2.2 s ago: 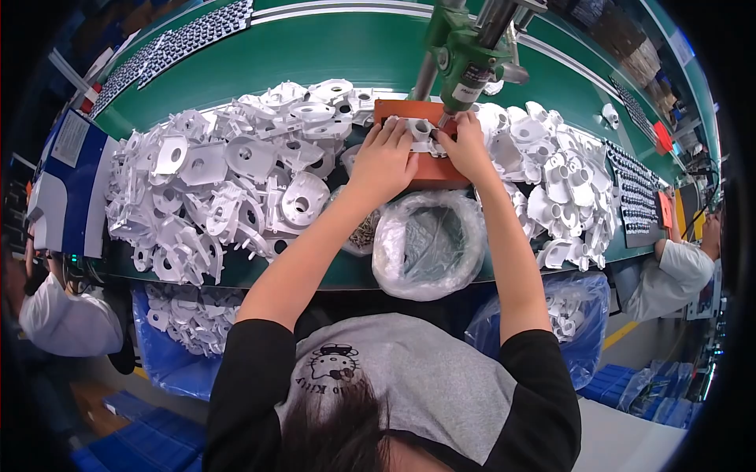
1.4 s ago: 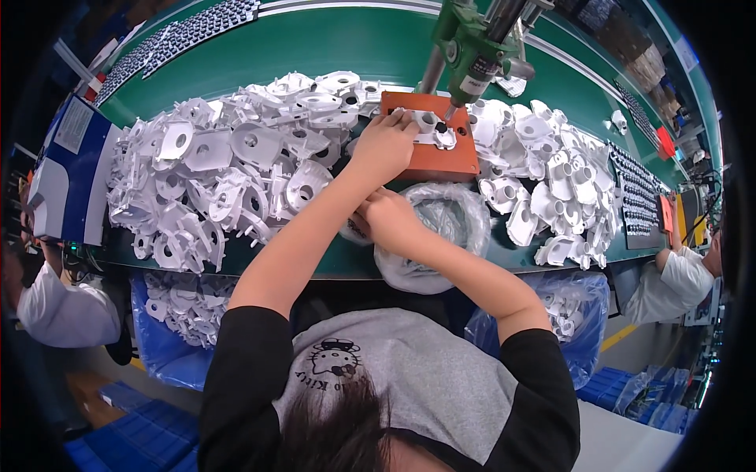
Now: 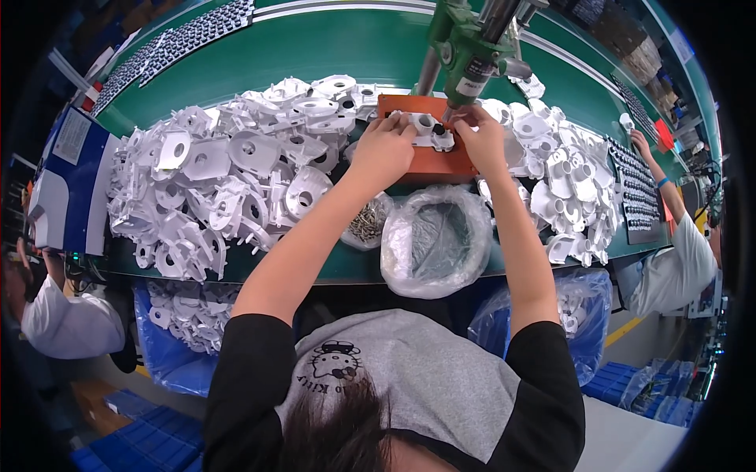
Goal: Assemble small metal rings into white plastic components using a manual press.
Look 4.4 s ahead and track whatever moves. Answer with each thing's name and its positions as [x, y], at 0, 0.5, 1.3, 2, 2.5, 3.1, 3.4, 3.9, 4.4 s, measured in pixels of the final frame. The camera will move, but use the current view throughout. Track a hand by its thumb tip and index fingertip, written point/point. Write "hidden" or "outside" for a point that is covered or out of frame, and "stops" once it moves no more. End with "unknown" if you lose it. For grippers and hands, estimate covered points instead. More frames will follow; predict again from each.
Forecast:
white plastic assembly: [423, 129] [421, 127] [422, 127] [423, 131] [420, 124] [433, 116] [446, 124] [448, 125] [441, 120]
metal press lever with red grip: hidden hidden hidden hidden [547, 16] [574, 97] [539, 139] [517, 33] [514, 34]
left hand: [404, 143]/[406, 125] [404, 144]/[406, 126] [403, 140]/[406, 126] [405, 143]/[406, 127] [405, 144]/[406, 126] [400, 144]/[402, 126] [397, 145]/[402, 130] [407, 140]/[408, 115] [403, 122]/[403, 113]
right hand: [456, 119]/[453, 111] [442, 124]/[448, 120] [445, 138]/[442, 124] [460, 148]/[444, 130] [541, 2]/outside [672, 160]/[642, 155] [567, 251]/[551, 236] [523, 30]/[518, 13] [495, 238]/[504, 215]

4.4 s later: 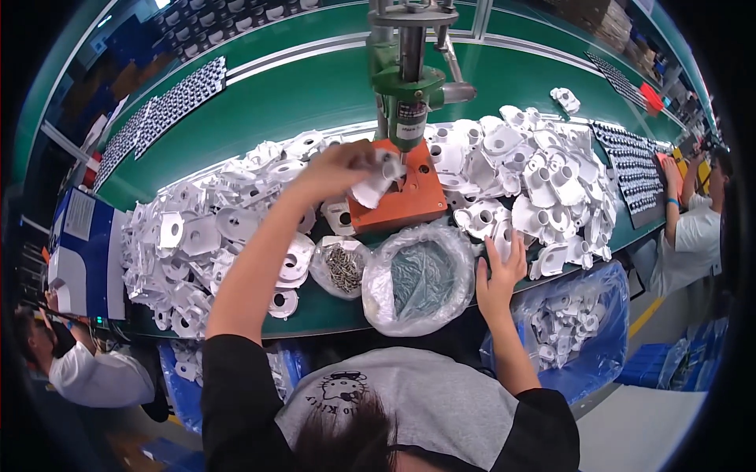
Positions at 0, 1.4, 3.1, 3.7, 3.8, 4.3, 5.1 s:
white plastic assembly: [378, 176] [305, 95] stops
flat white plastic plate: hidden [343, 123] [360, 243] [374, 230] [364, 234] [329, 233] [366, 254]
white plastic part with tube: [504, 238] [514, 241] [392, 223] [377, 277] [375, 284] [365, 316] [382, 242]
left hand: [363, 172]/[365, 161] [341, 128]/[323, 102] [350, 269]/[359, 259] [388, 260]/[380, 249] [380, 258]/[377, 249] [333, 249]/[336, 237] [377, 284]/[366, 272]
right hand: [482, 261]/[487, 237] [516, 252]/[531, 240] [405, 223]/[392, 204] [407, 216]/[406, 205] [418, 239]/[417, 225] [384, 318]/[371, 302] [379, 253]/[386, 224]

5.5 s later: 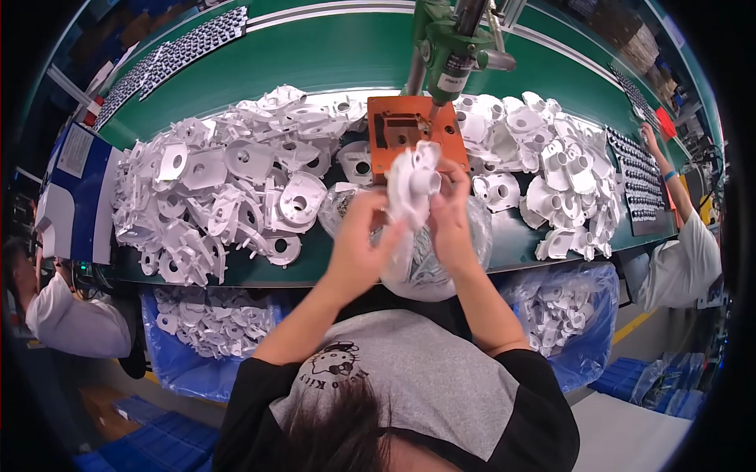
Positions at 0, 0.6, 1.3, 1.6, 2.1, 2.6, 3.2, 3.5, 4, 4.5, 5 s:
flat white plastic plate: [403, 189] [408, 137] [407, 134] [404, 134] [403, 134] [403, 134] [403, 134] [403, 134] [403, 134] [409, 134] [409, 135]
white plastic part with tube: [423, 182] [415, 126] stops
left hand: [400, 223]/[388, 202] [387, 107]/[381, 109] [405, 153]/[403, 140] [415, 164]/[405, 140] [394, 257]/[395, 235] [378, 255]/[361, 240] [373, 238]/[361, 238] [370, 241]/[359, 241] [387, 265]/[384, 261] [397, 143]/[398, 130] [407, 155]/[409, 136]
right hand: [427, 192]/[441, 160] [403, 256]/[404, 241] [442, 126]/[444, 123] [430, 120]/[437, 113] [429, 121]/[437, 121] [439, 163]/[441, 154] [395, 256]/[397, 228] [416, 228]/[414, 217] [353, 207]/[350, 202] [352, 207]/[347, 196] [356, 216]/[350, 206]

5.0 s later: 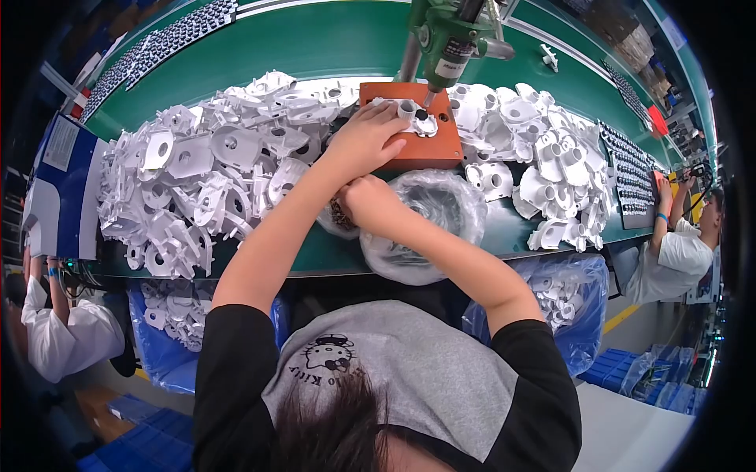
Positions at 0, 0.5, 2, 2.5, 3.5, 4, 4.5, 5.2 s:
metal press lever with red grip: [495, 20] [495, 20] [495, 20] outside [555, 109] [534, 128] outside hidden
flat white plastic plate: [404, 122] [405, 119] [408, 117] [410, 121] [408, 118] [406, 121] [413, 116] [336, 204]
white plastic part with tube: [406, 111] [408, 111] [412, 109] [413, 113] [410, 111] [408, 113] [411, 108] [328, 193]
small black ring: [422, 114] [422, 114] [422, 114] [422, 114] [422, 114] [422, 114] [420, 108] [331, 159]
left hand: [401, 143]/[404, 123] [403, 141]/[405, 123] [406, 140]/[406, 126] [405, 145]/[406, 132] [404, 141]/[403, 128] [405, 143]/[402, 121] [412, 118]/[407, 88] [359, 202]/[327, 148]
right hand: [348, 204]/[342, 194] [426, 140]/[424, 133] [539, 12]/outside unknown

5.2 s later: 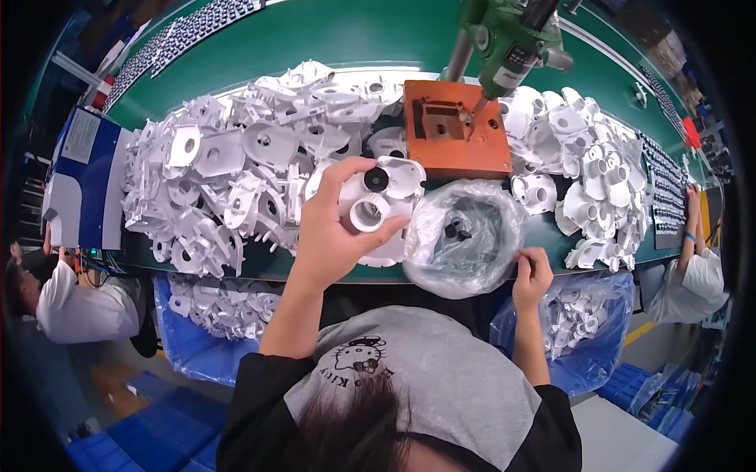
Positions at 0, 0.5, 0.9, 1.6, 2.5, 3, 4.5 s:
flat white plastic plate: [378, 222] [385, 236] [332, 217] [407, 245] [414, 258] [410, 264] [453, 51]
white plastic part with tube: [370, 210] [358, 220] [370, 227] [389, 238] [390, 242] [386, 244] [450, 45]
small black ring: [376, 179] [375, 190] [387, 197] [407, 207] [410, 213] [409, 219] hidden
left hand: [403, 221]/[369, 162] [384, 227]/[366, 171] [322, 190]/[386, 180] [419, 254]/[392, 202] [416, 260]/[394, 211] [405, 259]/[396, 205] [378, 78]/[373, 68]
right hand: [523, 253]/[521, 251] [516, 251]/[515, 248] [515, 251]/[514, 247] [515, 251]/[513, 246] [514, 251]/[513, 247] [514, 250]/[513, 247] [522, 189]/[535, 184]

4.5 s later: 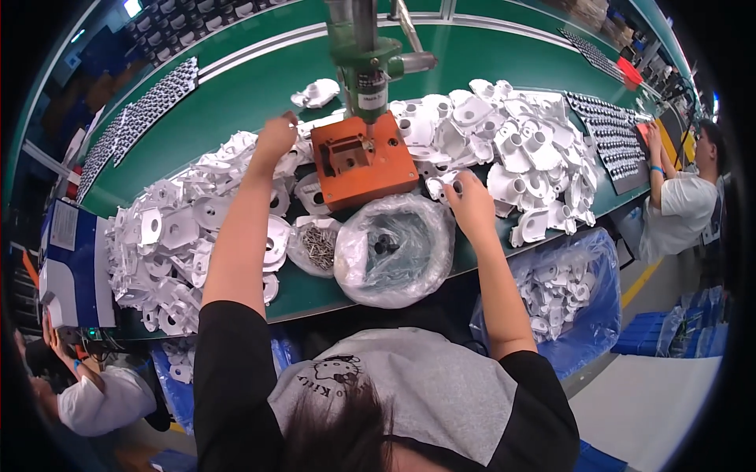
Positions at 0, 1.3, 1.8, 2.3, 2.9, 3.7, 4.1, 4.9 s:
flat white plastic plate: hidden [338, 229] [344, 245] [351, 247] [373, 204] [383, 166] [356, 159] [358, 151]
white plastic part with tube: [445, 185] [354, 219] [354, 236] [360, 239] [373, 186] [378, 153] [351, 148] [356, 139]
left hand: [299, 129]/[294, 121] [334, 208]/[338, 174] [347, 229]/[341, 199] [350, 233]/[340, 208] [335, 202]/[333, 206] [390, 198]/[395, 175] [335, 178]/[338, 166] [328, 173]/[342, 152]
right hand: [447, 188]/[460, 179] [359, 218]/[355, 214] [352, 232]/[357, 225] [351, 236]/[359, 230] [409, 218]/[418, 197] [431, 189]/[415, 195] [405, 242]/[404, 231] [395, 251]/[396, 245]

